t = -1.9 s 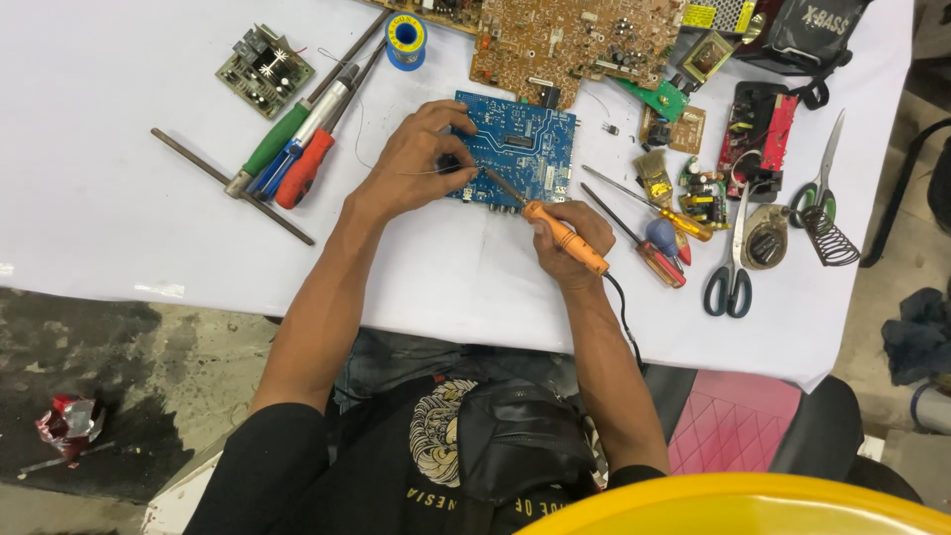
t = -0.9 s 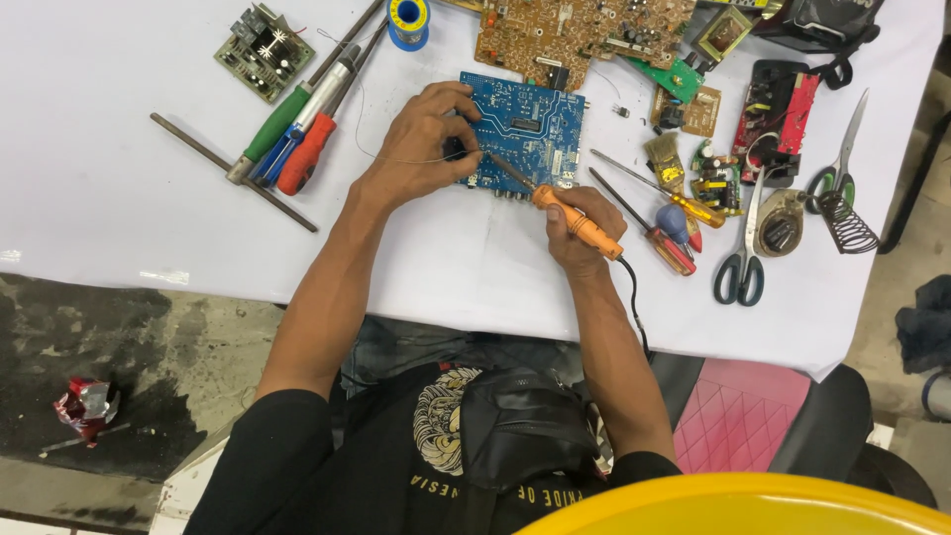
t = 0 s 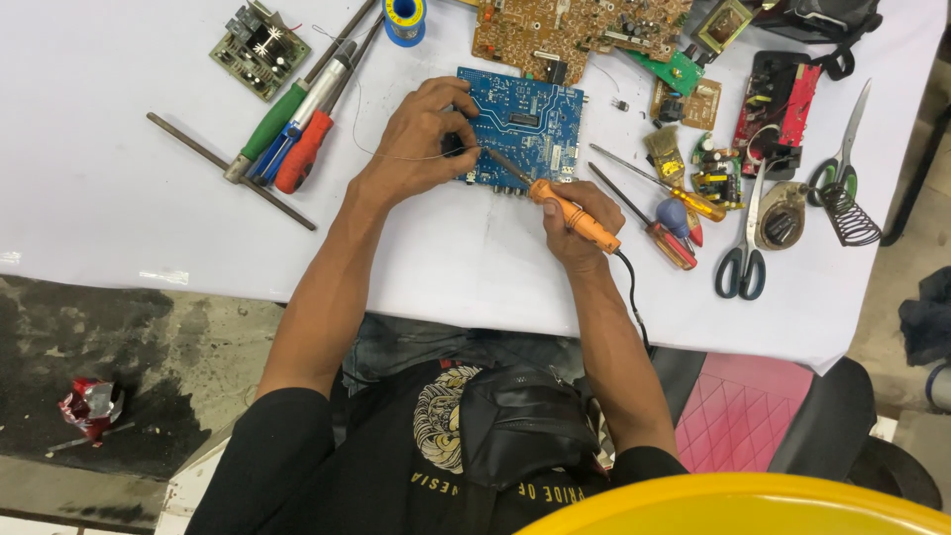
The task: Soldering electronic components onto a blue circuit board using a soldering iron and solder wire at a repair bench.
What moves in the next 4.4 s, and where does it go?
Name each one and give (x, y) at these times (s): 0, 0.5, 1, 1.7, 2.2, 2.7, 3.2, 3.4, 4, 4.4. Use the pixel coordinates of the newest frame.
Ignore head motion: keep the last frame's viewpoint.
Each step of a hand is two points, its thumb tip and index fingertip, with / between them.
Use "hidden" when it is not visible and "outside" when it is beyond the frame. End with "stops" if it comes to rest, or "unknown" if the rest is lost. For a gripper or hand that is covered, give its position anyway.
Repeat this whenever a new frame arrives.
orange soldering iron: (563, 207) (563, 206) (564, 206) (563, 207) (567, 205) (563, 206) (563, 206) (563, 206) (586, 195) (596, 160)
left hand: (475, 152)/(471, 151) (473, 154)/(470, 153) (474, 153)/(472, 152) (474, 152)/(471, 151) (471, 151)/(470, 152) (473, 152)/(470, 151) (474, 152)/(470, 150) (474, 152)/(470, 151) (479, 130)/(474, 128) (479, 97)/(478, 95)
right hand: (551, 199)/(556, 188) (551, 197)/(555, 184) (552, 197)/(555, 186) (550, 197)/(557, 185) (555, 196)/(560, 183) (551, 197)/(555, 186) (551, 198)/(556, 187) (552, 197)/(556, 187) (578, 185)/(581, 173) (591, 150)/(592, 140)

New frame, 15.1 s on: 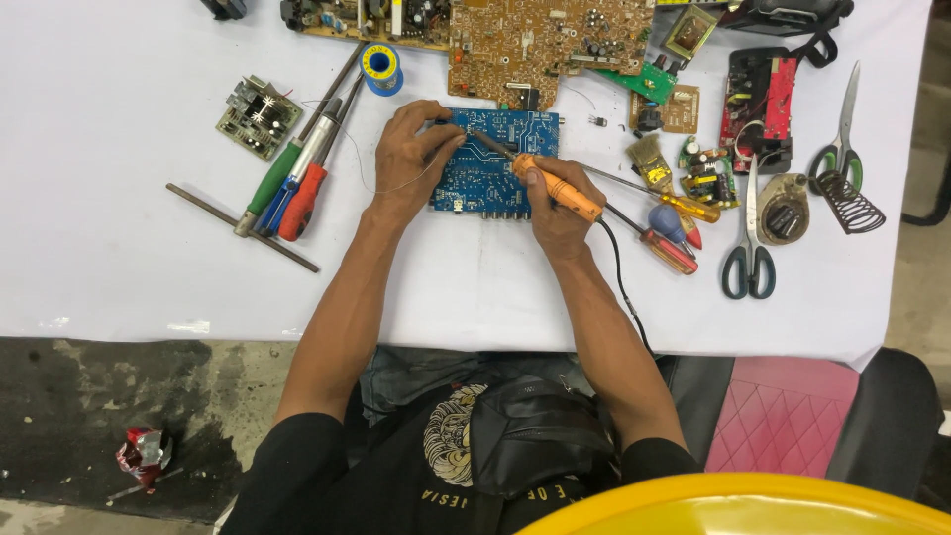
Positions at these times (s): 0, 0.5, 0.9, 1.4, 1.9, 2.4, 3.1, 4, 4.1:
orange soldering iron: (544, 178) (544, 179) (543, 178) (540, 179) (583, 166) (528, 206) (543, 202) (617, 185) (611, 190)
thin solder wire: (363, 180) (361, 181) (362, 180) (361, 181) (357, 186) (357, 208) (374, 202) (411, 174) (411, 172)
left hand: (462, 135)/(458, 129) (461, 135)/(458, 130) (461, 134)/(458, 129) (462, 134)/(458, 129) (461, 135)/(460, 131) (487, 200)/(490, 197) (500, 189)/(504, 185) (515, 168)/(514, 167) (514, 169)/(515, 167)
right hand: (536, 170)/(538, 161) (536, 170)/(537, 162) (533, 169)/(535, 160) (532, 168)/(532, 159) (574, 166)/(597, 135) (499, 200)/(494, 201) (510, 194)/(514, 193) (615, 190)/(612, 156) (609, 193)/(604, 163)

